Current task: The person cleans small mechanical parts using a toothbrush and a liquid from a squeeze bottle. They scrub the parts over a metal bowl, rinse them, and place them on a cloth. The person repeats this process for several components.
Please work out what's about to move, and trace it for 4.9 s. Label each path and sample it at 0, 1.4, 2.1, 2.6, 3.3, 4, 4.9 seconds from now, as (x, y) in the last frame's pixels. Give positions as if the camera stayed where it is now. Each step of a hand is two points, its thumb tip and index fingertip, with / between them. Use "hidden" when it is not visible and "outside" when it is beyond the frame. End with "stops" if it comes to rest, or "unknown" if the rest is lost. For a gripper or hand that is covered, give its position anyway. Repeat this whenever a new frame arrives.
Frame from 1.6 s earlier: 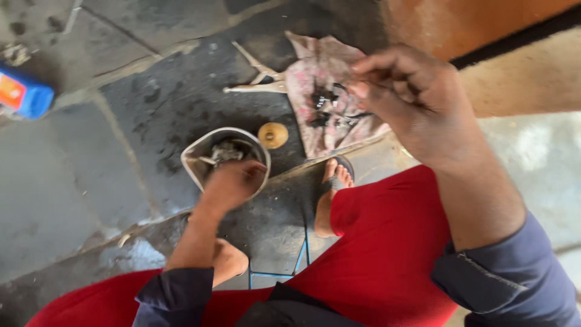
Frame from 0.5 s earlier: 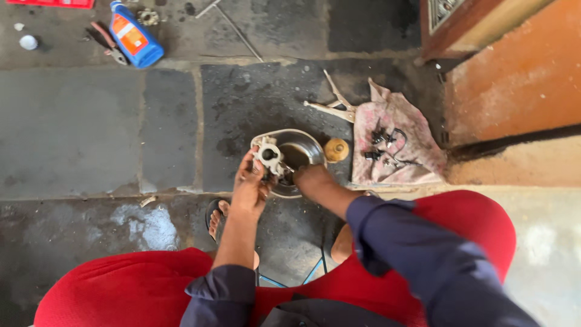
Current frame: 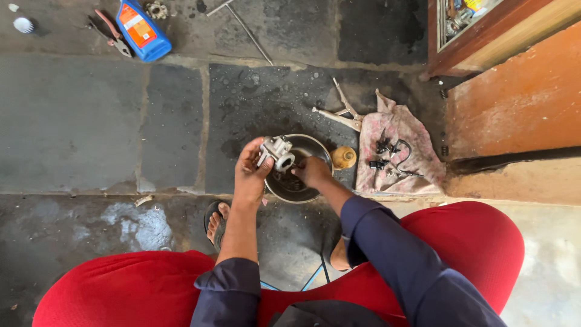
silver metal carburetor body: (278, 153) (272, 127) (289, 131) (288, 146) (279, 142) (289, 147) (303, 153)
white and pink toothbrush: (296, 166) (310, 170) (333, 163) (306, 182) (316, 165) (341, 159) (315, 185)
left hand: (274, 158)/(264, 136) (246, 116)/(261, 111) (287, 124)/(278, 122) (270, 139)/(272, 132) (266, 132)/(263, 132) (254, 130)/(276, 127) (272, 142)/(279, 130)
right hand: (287, 169)/(294, 167) (314, 183)/(311, 176) (356, 185)/(347, 173) (315, 200)/(304, 182) (339, 194)/(325, 170) (358, 188)/(350, 170) (317, 202)/(309, 186)

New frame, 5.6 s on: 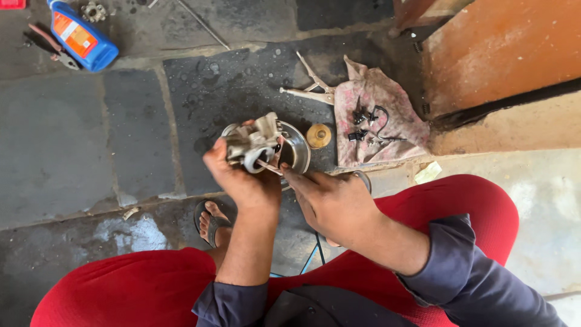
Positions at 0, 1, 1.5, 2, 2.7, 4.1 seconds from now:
silver metal carburetor body: (251, 144) (265, 147) (266, 153) (268, 154) (259, 158) (253, 160)
white and pink toothbrush: (275, 170) (309, 122) (310, 124) (309, 128) (292, 128) (292, 188)
left hand: (213, 140)/(241, 122) (221, 134)/(258, 124) (223, 142)/(262, 129) (224, 143)/(254, 133) (220, 144)/(268, 137) (206, 153)/(256, 135)
right hand: (300, 192)/(286, 170) (299, 162)/(298, 160) (301, 168)/(302, 165) (303, 168)/(303, 163) (300, 160)/(298, 183) (284, 172)/(290, 149)

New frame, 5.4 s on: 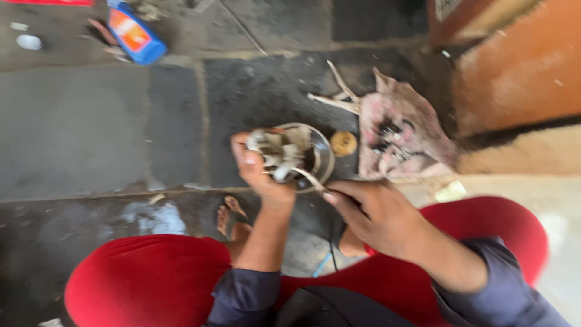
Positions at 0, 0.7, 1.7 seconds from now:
silver metal carburetor body: (278, 153) (291, 145) (295, 145)
white and pink toothbrush: (312, 180) (307, 165) hidden
left hand: (246, 154)/(263, 141) (268, 146)/(267, 130) (276, 146)/(272, 132)
right hand: (332, 205)/(327, 199) (314, 179)/(312, 166) (313, 169)/(315, 169)

